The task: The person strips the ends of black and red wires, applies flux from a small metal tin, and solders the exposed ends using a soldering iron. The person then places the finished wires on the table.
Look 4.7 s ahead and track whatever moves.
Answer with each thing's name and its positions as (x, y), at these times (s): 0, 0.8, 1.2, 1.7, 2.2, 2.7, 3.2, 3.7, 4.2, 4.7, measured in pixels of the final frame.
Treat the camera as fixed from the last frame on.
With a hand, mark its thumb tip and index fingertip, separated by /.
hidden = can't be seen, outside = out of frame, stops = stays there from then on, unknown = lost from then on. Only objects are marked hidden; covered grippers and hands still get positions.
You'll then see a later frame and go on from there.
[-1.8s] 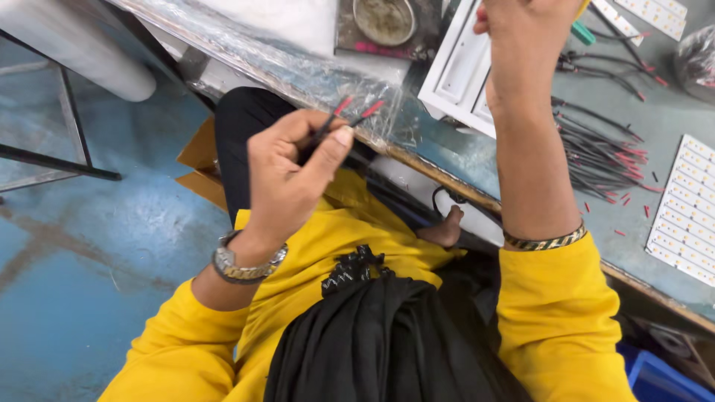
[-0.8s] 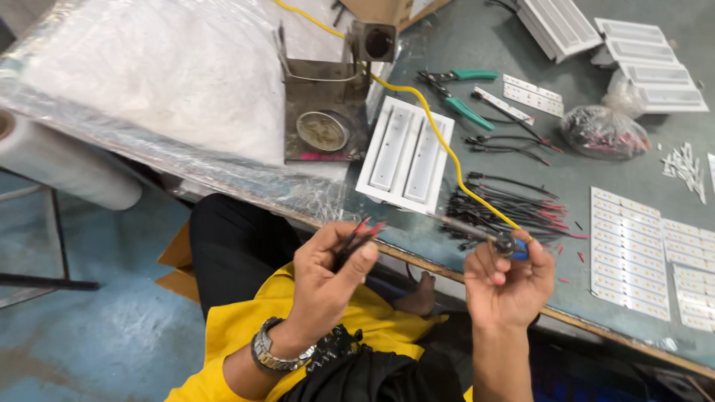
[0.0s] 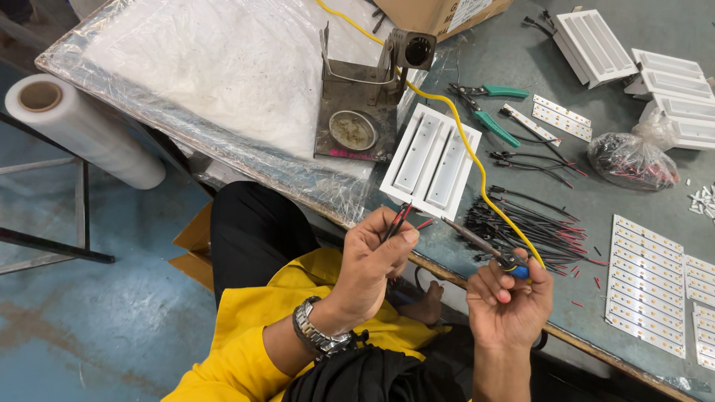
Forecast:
small bunch of black and red wires: (392, 229) (397, 232) (398, 230) (393, 233) (396, 234) (397, 234) (405, 231) (395, 246) (399, 239) (399, 239)
left hand: (410, 236)/(405, 240) (418, 237)/(413, 241) (417, 236)/(414, 239) (414, 232)/(406, 238) (417, 233)/(411, 240) (419, 234)/(411, 243) (408, 232)/(410, 240) (407, 249)/(394, 264) (411, 242)/(396, 259) (411, 240)/(396, 258)

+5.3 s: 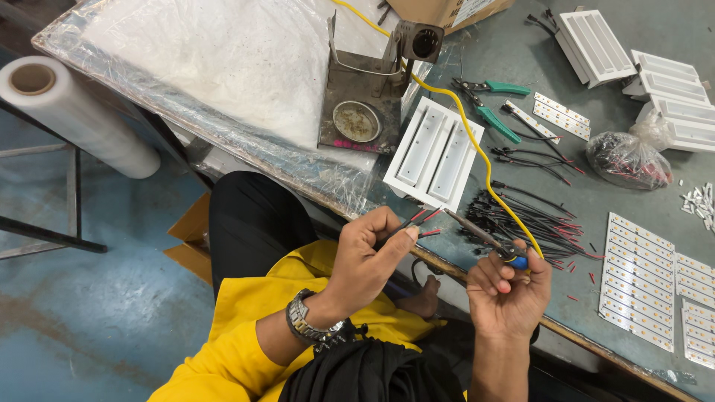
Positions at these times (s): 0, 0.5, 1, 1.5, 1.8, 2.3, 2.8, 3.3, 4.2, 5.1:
small bunch of black and red wires: (400, 230) (402, 230) (405, 233) (420, 239) stops
left hand: (411, 231)/(391, 250) (414, 232)/(394, 251) (415, 236)/(407, 253) (421, 237)/(436, 257) (419, 232)/(431, 255) (421, 229)/(435, 254) (422, 232)/(433, 255) (425, 233)/(436, 256) stops

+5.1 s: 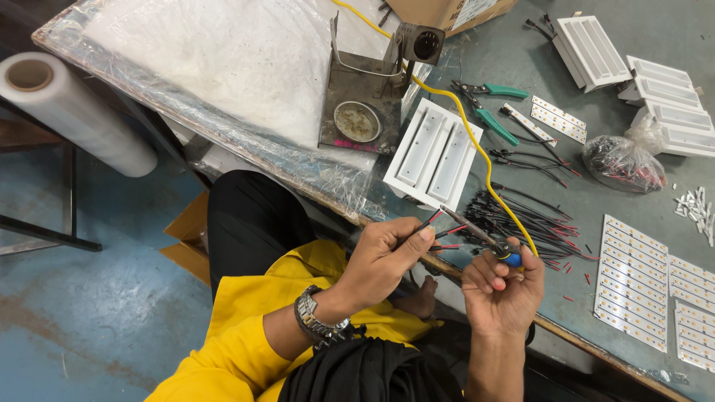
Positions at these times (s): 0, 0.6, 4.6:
blue and yellow soldering iron: (506, 254) (554, 200) hidden
small bunch of black and red wires: (422, 234) (412, 252) hidden
left hand: (430, 233)/(435, 253) (420, 252)/(423, 273) unknown
right hand: (528, 249)/(515, 245) (590, 204)/(567, 200) outside

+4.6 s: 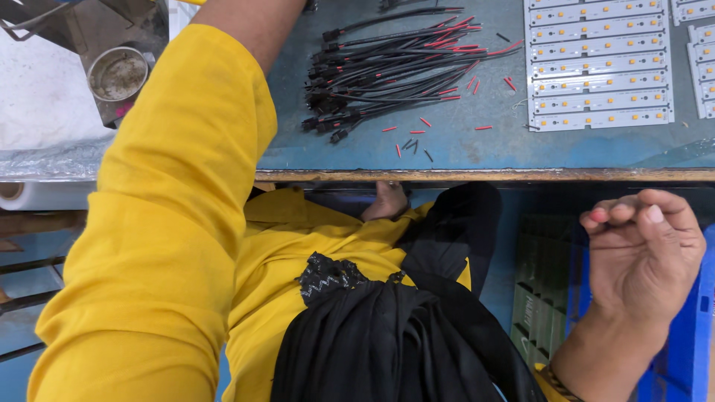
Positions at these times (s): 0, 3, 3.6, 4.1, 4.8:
small bunch of black and red wires: hidden hidden (98, 204) (309, 235) (361, 231)
right hand: (646, 217)/(642, 216) (392, 199)/(392, 197) (357, 183)/(360, 180) (343, 188)/(346, 185) (449, 237)/(452, 225)

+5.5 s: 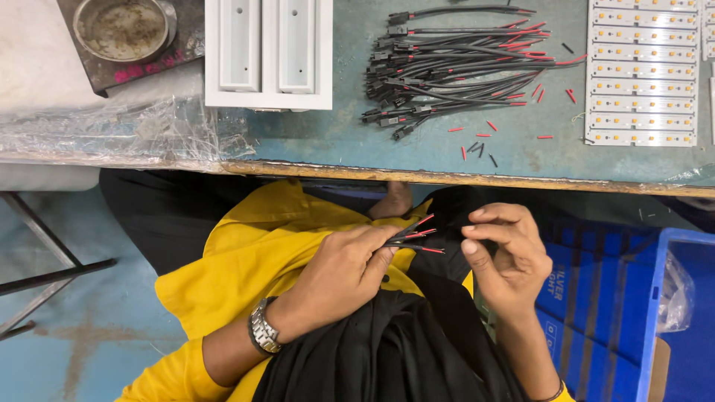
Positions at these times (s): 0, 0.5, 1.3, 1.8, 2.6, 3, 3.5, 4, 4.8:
small bunch of black and red wires: (395, 240) (396, 241) (405, 221) (400, 217) (376, 237) (387, 245) (336, 219) (388, 197) (378, 210)
single black and red connector wire: hidden hidden hidden hidden (396, 242) (569, 153) (465, 72) stops
left hand: (390, 248)/(401, 226) (390, 251)/(401, 228) (400, 231)/(413, 248) (397, 229)/(416, 238) (377, 229)/(389, 247) (388, 244)/(391, 259) (342, 227)/(355, 233) (395, 211)/(413, 216) (388, 221)/(399, 219)
right hand: (462, 241)/(469, 228) (472, 234)/(482, 220) (413, 231)/(402, 209) (424, 218)/(416, 211) (434, 217)/(429, 212) (614, 129)/(605, 126) (568, 126)/(592, 94) (416, 214)/(407, 192) (412, 218)/(409, 210)

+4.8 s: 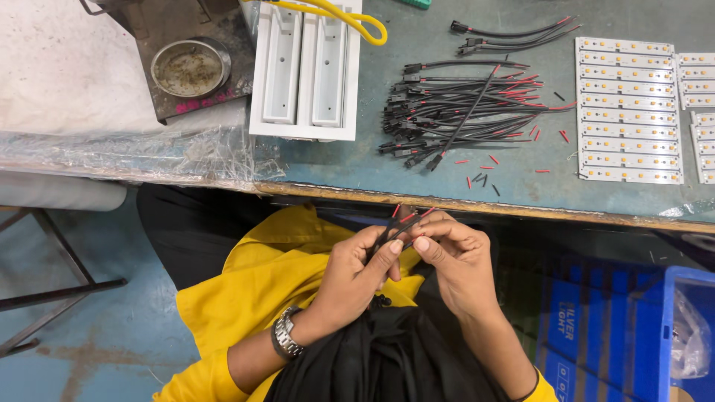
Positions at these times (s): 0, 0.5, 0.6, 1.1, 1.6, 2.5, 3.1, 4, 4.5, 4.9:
small bunch of black and red wires: (388, 236) (379, 239) (375, 240) (373, 237) (370, 239) (376, 242) (387, 263) (365, 238) (354, 226) (352, 184)
left hand: (397, 246)/(407, 244) (395, 242)/(399, 248) (392, 241)/(395, 250) (395, 242)/(402, 248) (389, 245)/(399, 253) (375, 249)/(395, 267) (389, 263)/(379, 296) unknown
right hand: (419, 244)/(417, 236) (435, 232)/(437, 222) (470, 217)/(469, 208) (430, 248)/(433, 227) (442, 237)/(446, 220) (406, 230)/(403, 217) (421, 226)/(408, 205) (448, 175)/(441, 180) (521, 109)/(517, 123) (388, 196)/(379, 175)

